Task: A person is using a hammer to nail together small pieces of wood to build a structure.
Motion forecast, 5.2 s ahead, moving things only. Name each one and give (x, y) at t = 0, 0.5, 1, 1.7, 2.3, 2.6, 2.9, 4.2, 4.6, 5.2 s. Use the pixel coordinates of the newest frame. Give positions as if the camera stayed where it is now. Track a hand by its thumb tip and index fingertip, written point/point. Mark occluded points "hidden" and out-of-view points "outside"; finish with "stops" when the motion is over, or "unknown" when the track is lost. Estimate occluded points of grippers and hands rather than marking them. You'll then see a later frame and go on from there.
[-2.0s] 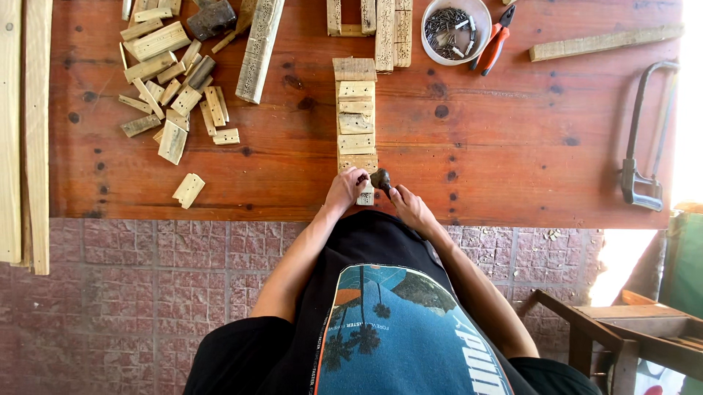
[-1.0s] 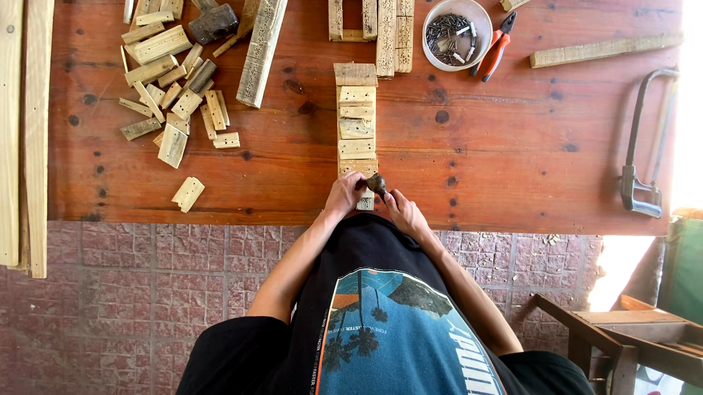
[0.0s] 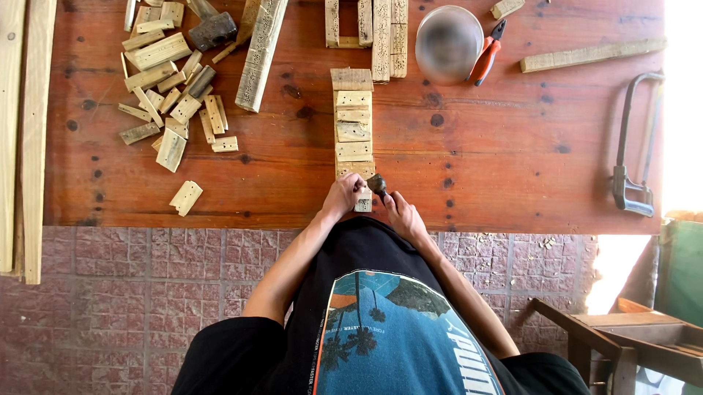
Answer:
ball-peen hammer with yellow handle: (381, 192) (380, 190) (372, 190) (372, 187) (372, 185) (380, 184) (378, 185) (380, 185) (409, 169) (412, 154)
left hand: (363, 190)/(363, 188) (351, 191)/(350, 189) (348, 187)/(349, 184) (349, 186)/(349, 184) (347, 185)/(347, 185) (347, 187)/(349, 186) (352, 191)/(349, 188) (351, 188)/(348, 183) (358, 186)/(349, 186) (405, 150)/(401, 153)
right hand: (387, 197)/(388, 206) (386, 196)/(388, 206) (377, 194)/(381, 205) (377, 193)/(380, 200) (377, 190)/(380, 197) (385, 188)/(388, 204) (378, 189)/(378, 196) (380, 185)/(381, 195) (405, 179)/(414, 172) (406, 167)/(416, 158)

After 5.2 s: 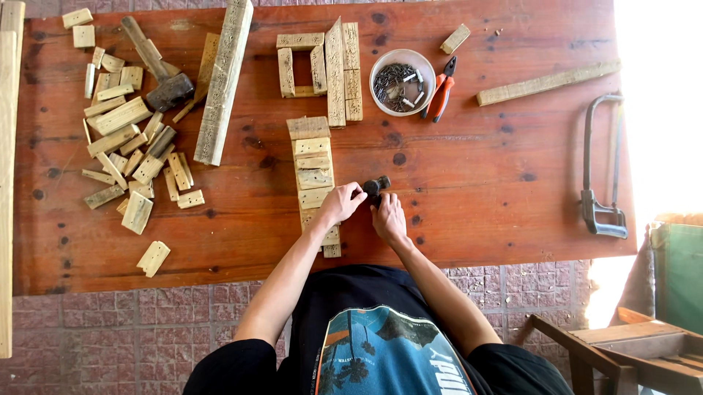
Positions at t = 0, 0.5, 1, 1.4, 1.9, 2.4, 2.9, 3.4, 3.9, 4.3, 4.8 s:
ball-peen hammer with yellow handle: (376, 195) (379, 208) (379, 208) (379, 208) (379, 208) (379, 208) (379, 208) (379, 208) (378, 201) (367, 207) (335, 234)
small metal nail: hidden hidden hidden hidden (399, 91) (364, 145) (319, 194) (313, 221) (310, 234) stops
left hand: (365, 196)/(362, 197) (386, 154)/(382, 157) (392, 131)/(387, 139) (387, 131)/(383, 138) (384, 136)/(381, 142) (359, 148)/(359, 144) (316, 196)/(316, 192) (315, 225)/(316, 221) (312, 238)/(312, 234) stops
right hand: (371, 208)/(381, 198) (407, 144)/(412, 146) (397, 105)/(398, 100) (395, 109)/(398, 106) (397, 94)/(398, 90) (368, 144)/(369, 138) (321, 196)/(327, 188) (346, 219)/(349, 213) (374, 215)/(387, 206) (371, 211)/(373, 219) (342, 236)/(340, 246)

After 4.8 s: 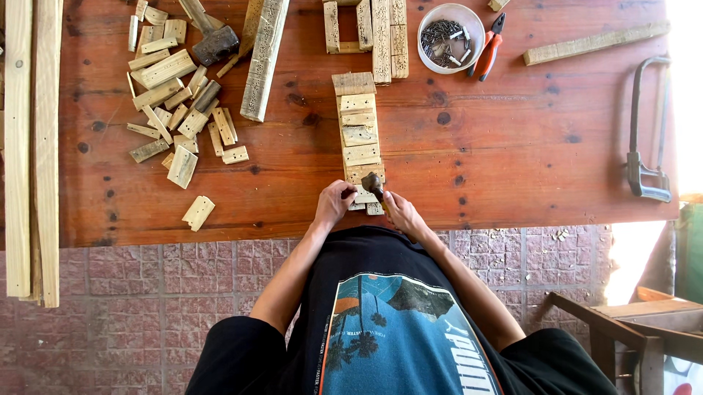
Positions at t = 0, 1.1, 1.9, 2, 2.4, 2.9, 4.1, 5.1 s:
left hand: (357, 196)/(357, 191) (355, 196)/(355, 191) (363, 199)/(354, 166) (363, 200)/(353, 166) (363, 200)/(354, 166) (363, 200)/(354, 165) (356, 195)/(356, 191) (354, 197)/(351, 186)

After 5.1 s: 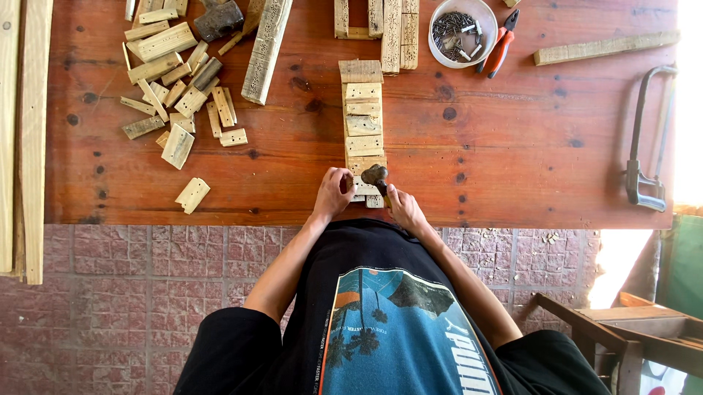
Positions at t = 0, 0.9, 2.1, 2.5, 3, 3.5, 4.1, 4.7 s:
ball-peen hammer with yellow handle: (380, 184) (371, 188) (386, 189) (386, 188) (375, 192) (374, 191) (417, 168) (420, 162)
left hand: (354, 189)/(352, 178) (359, 195)/(354, 163) stops
right hand: (390, 185)/(388, 207) (378, 180)/(381, 201) (395, 182)/(379, 209) (396, 184)/(378, 209) (383, 185)/(372, 214) (381, 184)/(373, 214) (411, 182)/(421, 181) (413, 178)/(427, 165)

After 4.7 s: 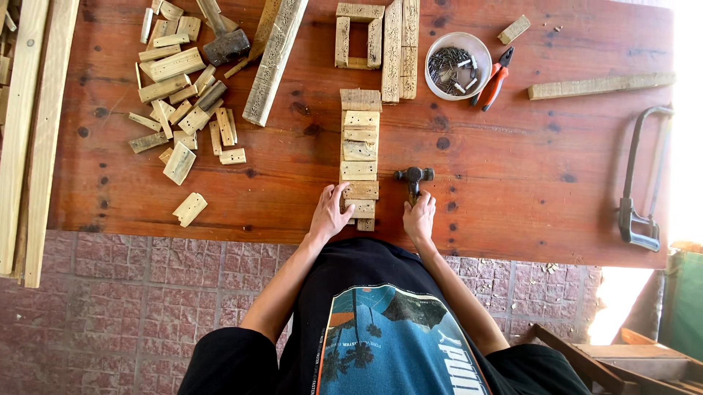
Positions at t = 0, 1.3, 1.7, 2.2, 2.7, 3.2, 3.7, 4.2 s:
slatted wooden structure: (359, 158) (358, 160) (337, 145) (306, 90) (307, 73) (309, 80) (312, 80) (310, 56)
left hand: (353, 208)/(348, 183) (363, 174)/(343, 147) (341, 163)/(325, 134) (309, 106)/(292, 78) (307, 85)/(294, 62) (310, 95)/(298, 73) (312, 92)/(297, 72) (313, 58)/(298, 46)
right hand: (406, 204)/(421, 192) (361, 173)/(379, 156) (342, 164)/(361, 144) (309, 104)/(331, 90) (307, 83)/(328, 77) (322, 83)/(330, 80) (327, 83)/(331, 80) (325, 57)/(331, 57)

